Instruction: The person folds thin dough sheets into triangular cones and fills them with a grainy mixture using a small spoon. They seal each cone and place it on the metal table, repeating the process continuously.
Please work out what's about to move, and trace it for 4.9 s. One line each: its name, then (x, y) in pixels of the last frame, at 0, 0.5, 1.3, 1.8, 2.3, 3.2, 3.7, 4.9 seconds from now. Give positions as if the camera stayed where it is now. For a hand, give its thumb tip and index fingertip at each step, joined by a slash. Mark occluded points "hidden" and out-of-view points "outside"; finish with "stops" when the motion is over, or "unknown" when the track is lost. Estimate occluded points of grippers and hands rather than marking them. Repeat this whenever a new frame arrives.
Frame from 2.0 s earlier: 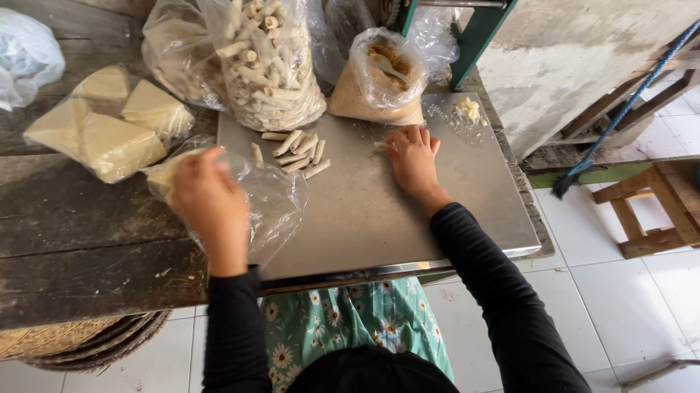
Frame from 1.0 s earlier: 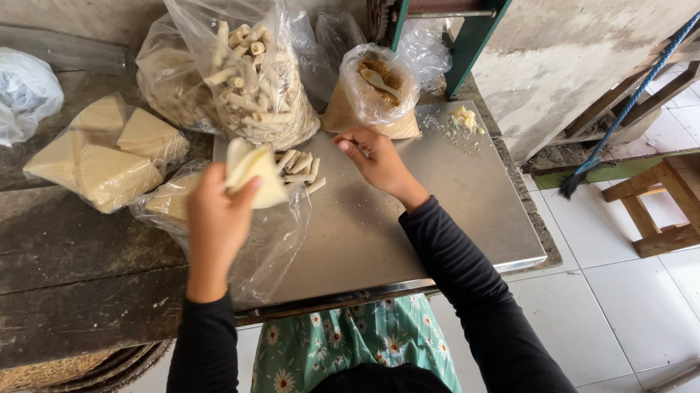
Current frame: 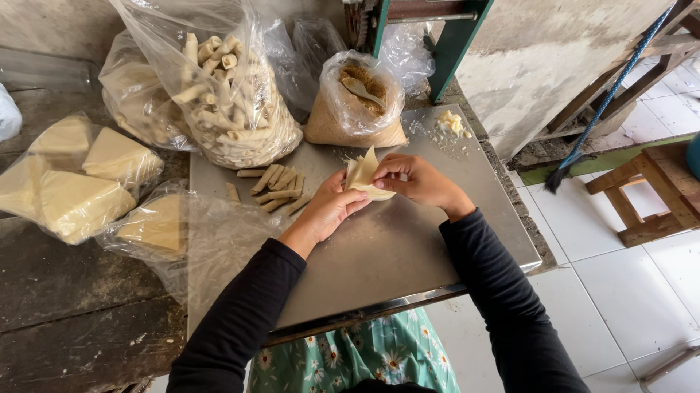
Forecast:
thin triangular dough sheet: hidden (395, 165) (421, 136) (423, 147) (423, 147) (423, 147) hidden hidden
thin triangular dough sheet: hidden hidden hidden hidden hidden (438, 128) (418, 143) (425, 152)
left hand: (364, 189)/(365, 170) (363, 192)/(364, 178) (357, 189)/(362, 178) (355, 199)/(367, 179) (365, 200)/(369, 179) (358, 191)/(363, 184) (359, 192)/(365, 185) (363, 194)/(366, 178)
right hand: (375, 186)/(371, 183) (404, 159)/(399, 153) (436, 151)/(417, 143) (383, 187)/(382, 171) (372, 199)/(368, 191) (447, 125)/(441, 119) (428, 152)/(419, 149) (371, 187)/(371, 184)

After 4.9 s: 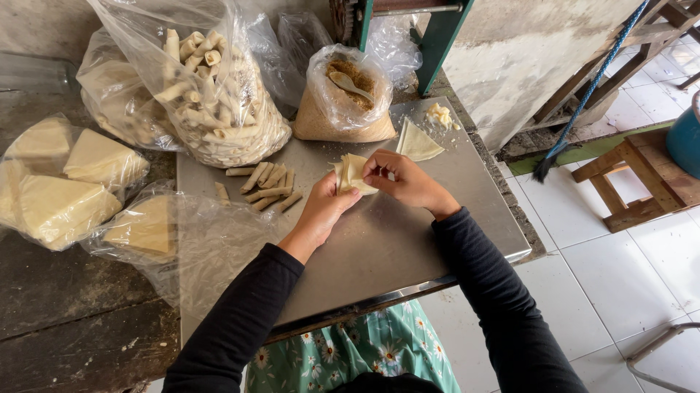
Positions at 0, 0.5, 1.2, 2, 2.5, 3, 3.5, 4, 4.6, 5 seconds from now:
thin triangular dough sheet: hidden hidden (455, 118) (414, 141) (421, 147) (416, 143) (423, 147) stops
thin triangular dough sheet: hidden hidden hidden hidden hidden hidden hidden hidden (363, 169) (445, 112)
left hand: (359, 189)/(361, 173) (354, 183)/(357, 178) (346, 175)/(350, 172) (349, 178)/(354, 174) (350, 179)/(354, 175) (351, 179)/(355, 175) (360, 194)/(363, 180) (361, 190)/(365, 180) (358, 182)/(358, 180) (352, 176)/(357, 173)
right hand: (366, 181)/(366, 178) (357, 196)/(361, 181) (446, 122)/(443, 119) (419, 152)/(414, 149) (443, 127)/(438, 119) (420, 152)/(416, 147) (372, 184)/(375, 168) (362, 202)/(364, 182) (368, 181)/(367, 174) (442, 128)/(435, 121)

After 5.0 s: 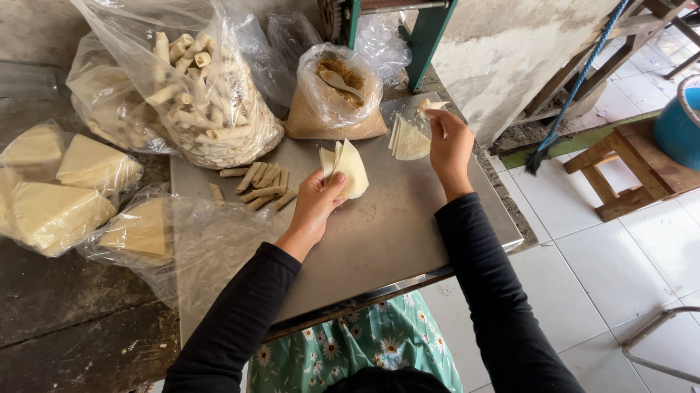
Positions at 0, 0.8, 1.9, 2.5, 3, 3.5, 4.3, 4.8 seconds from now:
thin triangular dough sheet: (433, 108) (408, 140) (417, 147) (417, 147) (417, 147) (417, 147) hidden hidden
thin triangular dough sheet: hidden hidden hidden hidden hidden (432, 118) (409, 144) (419, 152)
left hand: (344, 173)/(349, 171) (343, 175)/(349, 172) (347, 184)/(354, 174) (354, 183)/(354, 178) (349, 180)/(348, 176) (344, 175)/(346, 170) (345, 176)/(348, 170) (350, 186)/(349, 179)
right hand: (431, 124)/(424, 117) (413, 152)/(407, 148) (358, 187)/(357, 179) (358, 185)/(357, 182) (351, 199)/(353, 180) (431, 127)/(427, 122) (410, 162)/(409, 154) (353, 209)/(357, 176)

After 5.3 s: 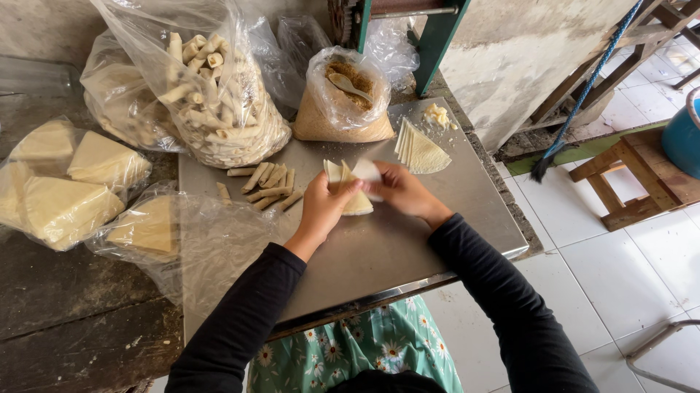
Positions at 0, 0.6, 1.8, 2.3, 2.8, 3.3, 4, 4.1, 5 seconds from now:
stack of triangular dough sheets: (348, 189) (351, 176) (361, 175) (360, 180) (364, 179) stops
thin triangular dough sheet: (367, 174) (421, 151) (430, 158) (430, 158) (430, 158) hidden hidden hidden hidden
thin triangular dough sheet: hidden hidden hidden (368, 178) (449, 122) (423, 157) (429, 158) stops
left hand: (358, 183)/(352, 179) (347, 176)/(346, 171) (362, 200)/(367, 172) (364, 195)/(366, 182) (359, 186)/(363, 175) (357, 187)/(362, 176) (362, 202)/(369, 173) (365, 202)/(373, 175) (371, 197)/(373, 179)
right hand: (362, 189)/(354, 177) (425, 159)/(425, 149) (372, 202)/(374, 183) (375, 195)/(373, 185) (450, 135)/(446, 129) (434, 166)/(428, 161) (399, 190)/(401, 168) (390, 201)/(390, 179) (381, 201)/(377, 193)

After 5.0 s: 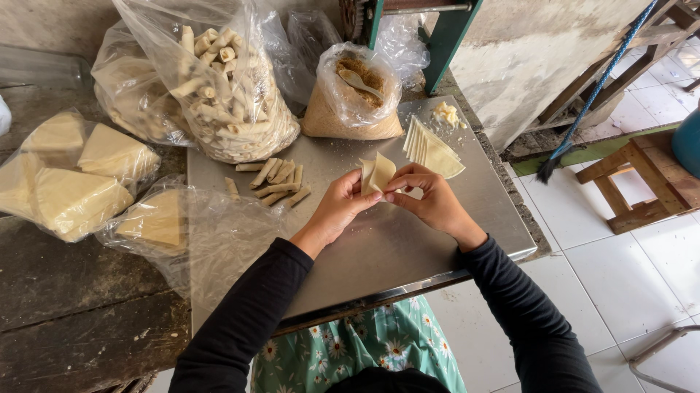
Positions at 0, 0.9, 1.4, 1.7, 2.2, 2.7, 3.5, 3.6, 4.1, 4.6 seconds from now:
stack of triangular dough sheets: (376, 176) (373, 184) (372, 180) (372, 180) (374, 180) (380, 181) (383, 186) stops
thin triangular dough sheet: hidden (394, 178) (437, 161) (436, 157) (440, 156) (444, 167) (444, 167) hidden hidden hidden
thin triangular dough sheet: hidden hidden hidden hidden hidden hidden (452, 137) (441, 164) (442, 164) (448, 171)
left hand: (379, 194)/(382, 176) (376, 190)/(377, 179) (366, 187)/(371, 178) (366, 187)/(371, 179) (369, 191)/(375, 175) (380, 200)/(386, 184) (379, 198)/(384, 185) (379, 197)/(384, 184) (378, 199)/(384, 185) (384, 201)/(389, 196)
right hand: (389, 199)/(385, 190) (394, 186)/(392, 180) (454, 160)/(443, 150) (447, 175)/(437, 163) (430, 180)/(431, 171) (389, 201)/(388, 192) (463, 151)/(450, 146) (461, 169)/(439, 160) (448, 186)/(435, 175) (394, 204)/(396, 199)

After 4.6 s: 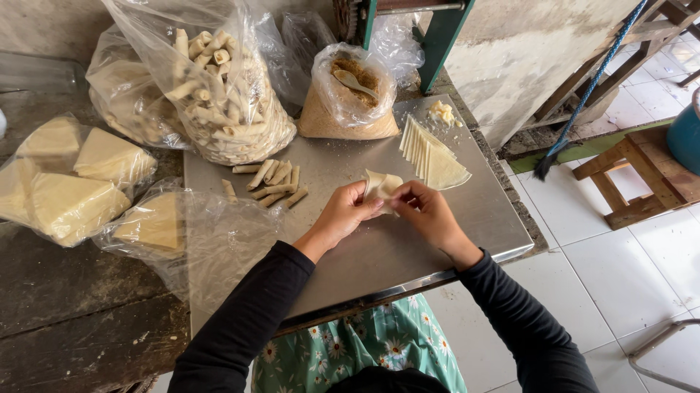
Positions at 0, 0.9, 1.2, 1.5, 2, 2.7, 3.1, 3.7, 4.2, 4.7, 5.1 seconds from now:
stack of triangular dough sheets: (382, 190) (378, 190) (378, 189) (380, 188) (379, 186) (379, 186) (384, 188) (454, 175) (457, 183) (457, 183) (465, 181)
left hand: (382, 201)/(386, 196) (378, 198)/(383, 193) (378, 199)/(383, 192) (377, 209)/(389, 188) (383, 209)/(389, 197) (374, 205)/(383, 183) (381, 208)/(390, 183) (457, 190)/(449, 178) (450, 191)/(436, 177) (451, 194)/(437, 180) (461, 201)/(446, 174)
right hand: (391, 203)/(393, 198) (461, 187)/(442, 175) (454, 187)/(440, 177) (418, 203)/(419, 178) (392, 203)/(390, 196) (465, 169)/(448, 164) (460, 191)/(443, 182) (467, 167)/(473, 163) (466, 176)/(466, 167) (467, 171)/(463, 163) (479, 135)/(460, 113)

